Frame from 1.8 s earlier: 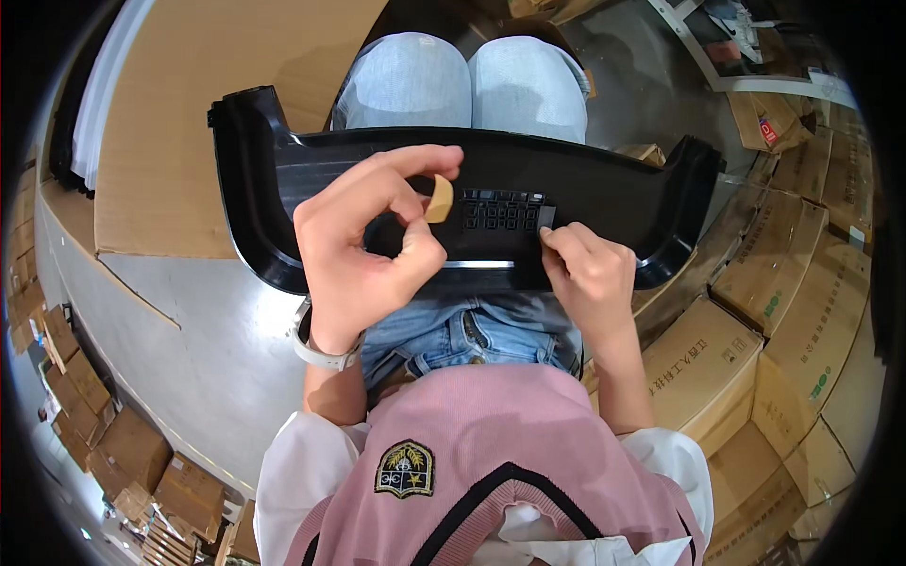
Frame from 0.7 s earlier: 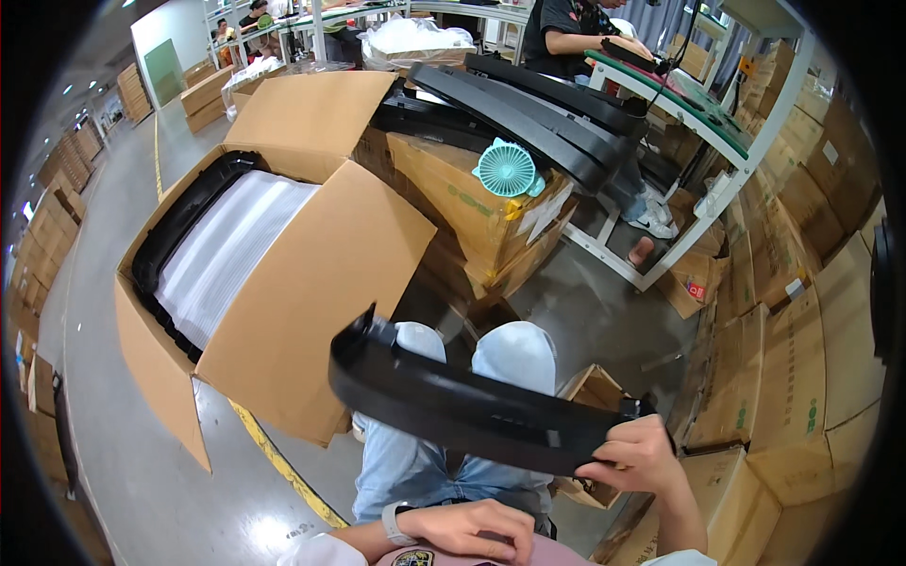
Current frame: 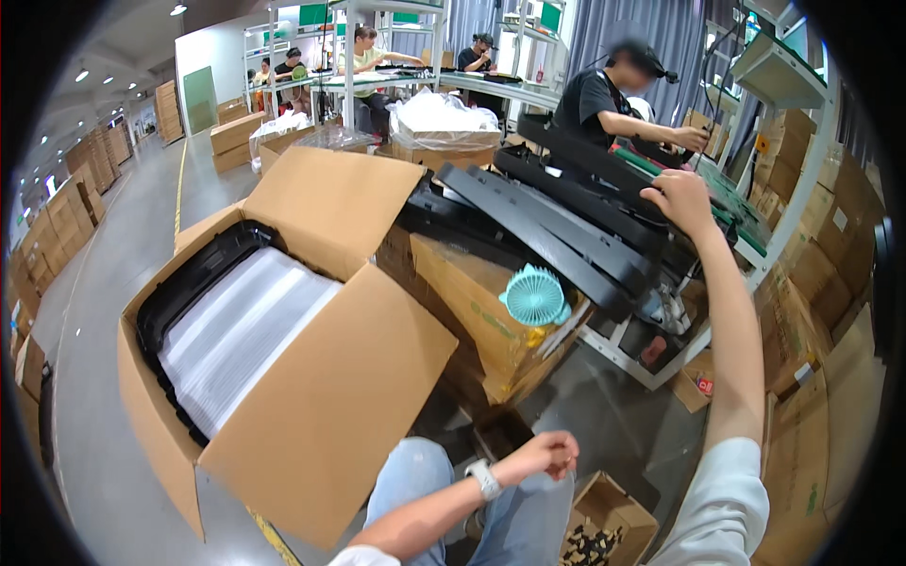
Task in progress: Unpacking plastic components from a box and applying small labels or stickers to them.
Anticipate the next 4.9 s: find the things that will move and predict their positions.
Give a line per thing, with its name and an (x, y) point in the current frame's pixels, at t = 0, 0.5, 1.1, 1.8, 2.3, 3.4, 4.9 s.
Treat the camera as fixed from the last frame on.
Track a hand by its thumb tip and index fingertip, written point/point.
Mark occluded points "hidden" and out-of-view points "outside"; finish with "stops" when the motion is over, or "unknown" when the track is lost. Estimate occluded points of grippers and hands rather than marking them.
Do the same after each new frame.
black plastic panel: (602, 160) (574, 193) (571, 216) stops
black plastic panel: (191, 276) (191, 276) (191, 276) (191, 276) (191, 276) (191, 276) (244, 359)
large open cardboard box: (276, 347) (276, 347) (276, 347) (258, 349) (240, 359) (260, 403) (264, 460)
left hand: (570, 452)/(572, 455) (553, 450)/(559, 454) (440, 433)/(423, 435) (273, 401)/(254, 379) (219, 442)/(196, 426) (275, 493)/(260, 483) (208, 318)/(219, 354)
right hand: (644, 195)/(661, 192) (615, 190)/(625, 190) (521, 372)/(515, 384) (489, 404)/(485, 407) (461, 400)/(451, 401) (426, 350)/(427, 349) (480, 457)/(467, 453)

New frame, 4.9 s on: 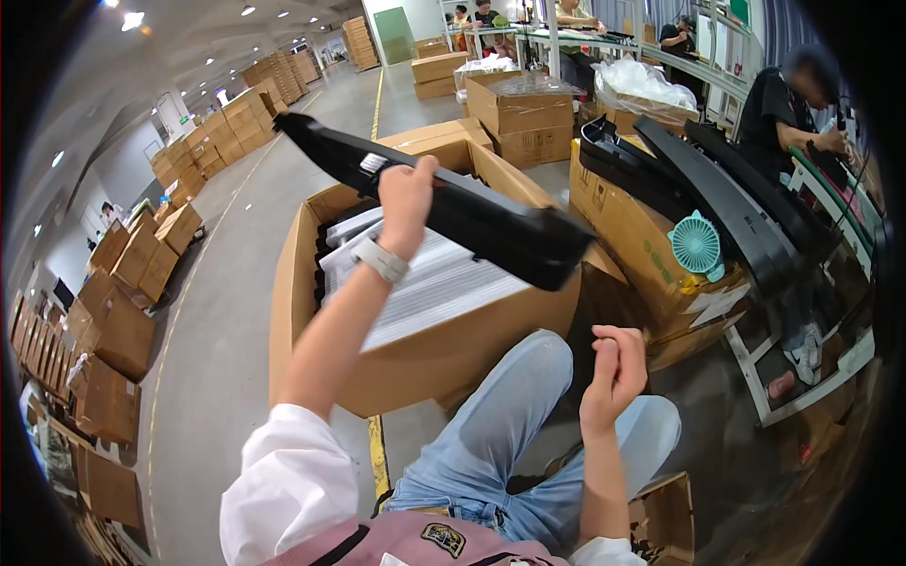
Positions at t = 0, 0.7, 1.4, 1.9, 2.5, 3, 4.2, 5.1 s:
black plastic panel: (446, 205) (549, 439) (535, 472) stops
small dark gray sticker: hidden hidden (566, 403) (545, 412) (546, 410) (559, 425) (575, 480) (573, 480)
yellow sticker backing paper: hidden hidden hidden hidden hidden (547, 420) (489, 387) (484, 394)
left hand: (428, 161)/(427, 192) (606, 432)/(598, 461) (552, 401)/(554, 394) (534, 414)/(533, 413) (532, 415)/(530, 410) (528, 419)/(530, 410) (479, 382)/(480, 387) (477, 393)/(472, 394)
right hand: (613, 338)/(603, 331) (743, 506)/(749, 495) (571, 399)/(577, 391) (543, 403)/(552, 399) (546, 403)/(555, 399) (566, 429)/(567, 421) (573, 491)/(578, 489) (565, 506)/(568, 479)

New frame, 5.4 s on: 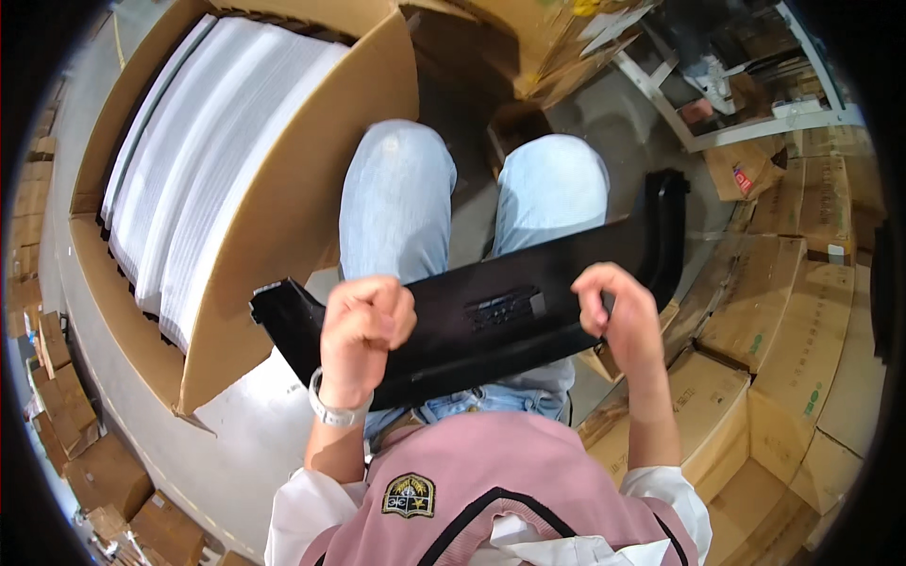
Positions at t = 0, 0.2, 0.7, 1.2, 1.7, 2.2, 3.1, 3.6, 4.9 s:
black plastic panel: (481, 318) (487, 317) (582, 213) hidden outside outside outside stops
black plastic panel: hidden hidden hidden hidden hidden hidden hidden (278, 175) (211, 173)
white foam sheet: (205, 163) (205, 163) (205, 163) (205, 163) (205, 163) (205, 163) (205, 163) (193, 154) (185, 191)
small dark gray sticker: hidden hidden hidden hidden hidden hidden (536, 83) (539, 91) (551, 66)
left hand: (389, 320)/(365, 330) (417, 319)/(384, 354) (498, 523)/(469, 500) (574, 149)/(558, 154) (579, 164)/(568, 174) (590, 173)/(573, 186) (280, 137)/(233, 137) (209, 144)/(206, 150) (188, 179)/(147, 227)
right hand: (589, 311)/(576, 306) (545, 369)/(547, 359) (668, 350)/(698, 343) unknown

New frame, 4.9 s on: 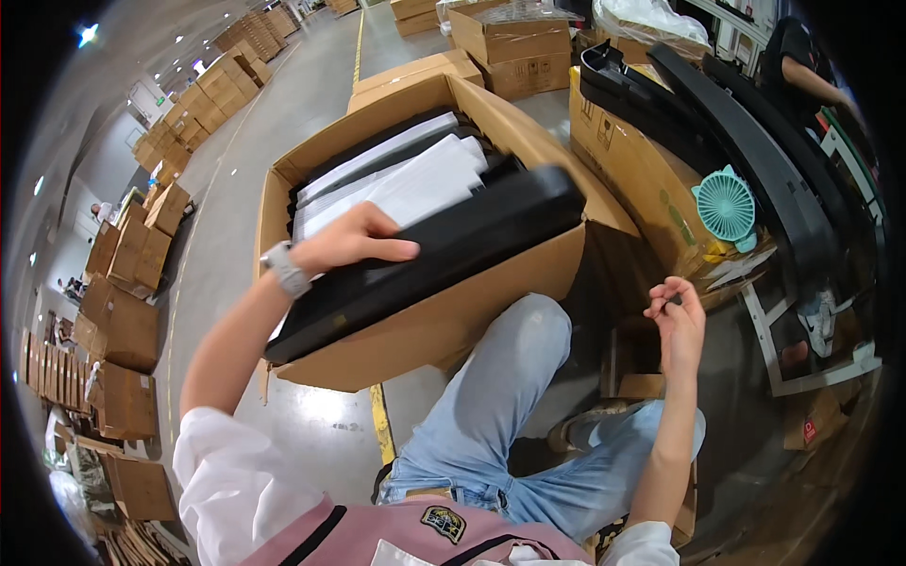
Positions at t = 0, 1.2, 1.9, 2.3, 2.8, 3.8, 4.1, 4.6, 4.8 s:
black plastic panel: (425, 258) (555, 433) (543, 412) (543, 412) (543, 412) (550, 450) (547, 449) (549, 451) (555, 450)
small dark gray sticker: (675, 299) (641, 445) (569, 444) (567, 441) (558, 446) (600, 488) stops
left hand: (415, 256)/(366, 257) (554, 505)/(552, 496) (548, 454)/(549, 447) (544, 450)/(548, 446) (539, 456)/(540, 451) (492, 407)/(489, 407) (491, 407)/(486, 406) (484, 411)/(480, 409) (479, 430)/(467, 423)
right hand: (668, 304)/(669, 280) (646, 447)/(647, 425) (568, 434)/(564, 415) (567, 431)/(561, 410) (552, 463)/(560, 450) (594, 498)/(599, 499) (591, 496)/(597, 496) (592, 508)/(596, 501) (603, 539)/(618, 525)

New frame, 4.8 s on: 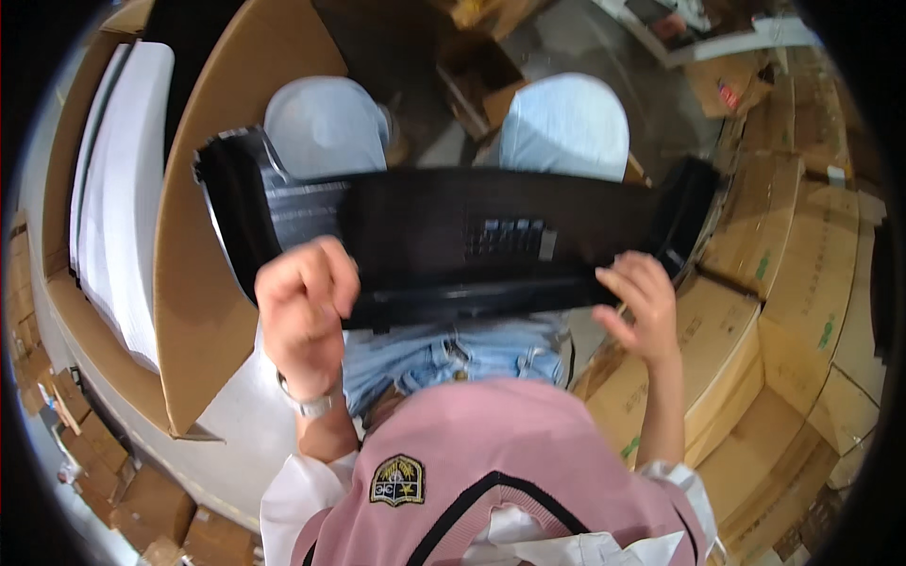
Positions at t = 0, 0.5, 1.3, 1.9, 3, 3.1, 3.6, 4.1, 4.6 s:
black plastic panel: (460, 241) (589, 135) hidden hidden hidden hidden hidden hidden hidden
black plastic panel: (184, 150) (184, 150) (184, 150) (184, 150) (126, 184) (246, 198) (424, 264) (463, 213) (463, 213)
left hand: (329, 319)/(315, 319) (542, 488)/(512, 472) (495, 215)/(488, 234) (509, 213)/(494, 230) (516, 231)/(499, 243) (532, 264)/(508, 269) (540, 375)/(518, 375) (527, 379)/(501, 383) (550, 369)/(529, 367)
right hand: (598, 300)/(603, 276) (755, 354)/(772, 355) unknown

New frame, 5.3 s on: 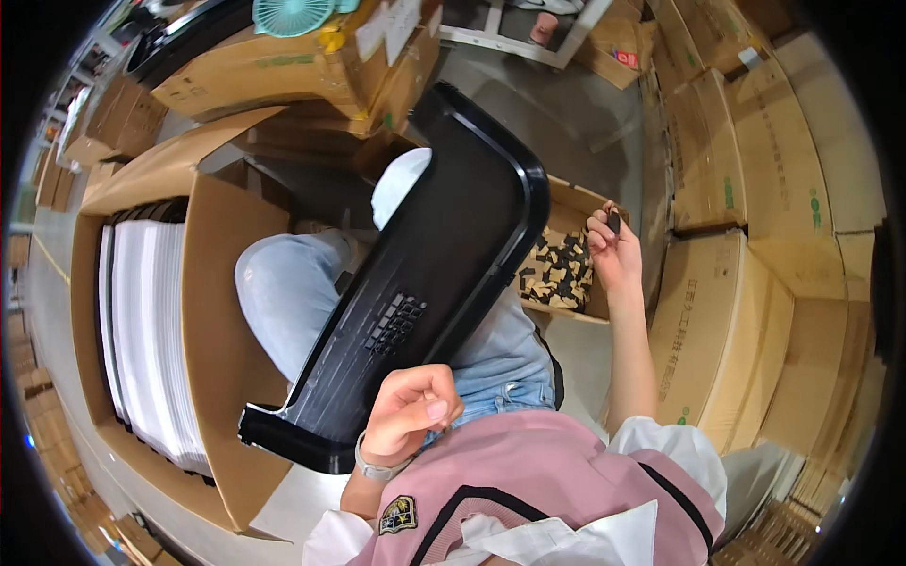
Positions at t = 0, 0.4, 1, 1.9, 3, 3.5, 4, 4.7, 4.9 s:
black plastic panel: (418, 283) (418, 283) (418, 283) (418, 283) (418, 283) (418, 283) (418, 283) (435, 347) (436, 347)
small dark gray sticker: (613, 221) (427, 262) (285, 330) (295, 336) (304, 334) (405, 278) (445, 304) stops
yellow sticker backing paper: hidden hidden (288, 331) (295, 334) (310, 340) (289, 347) (295, 347) hidden hidden
left hand: (436, 403)/(437, 417) (359, 384)/(356, 392) (296, 357)/(284, 350) (289, 351)/(280, 357) (297, 347)/(286, 346) (279, 351)/(281, 361) (288, 348)/(288, 359) unknown
right hand: (615, 209)/(607, 205) (428, 221)/(399, 241) (280, 322)/(274, 302) (301, 345)/(291, 330) (309, 326)/(305, 319) (406, 265)/(411, 265) (446, 297)/(454, 295) stops

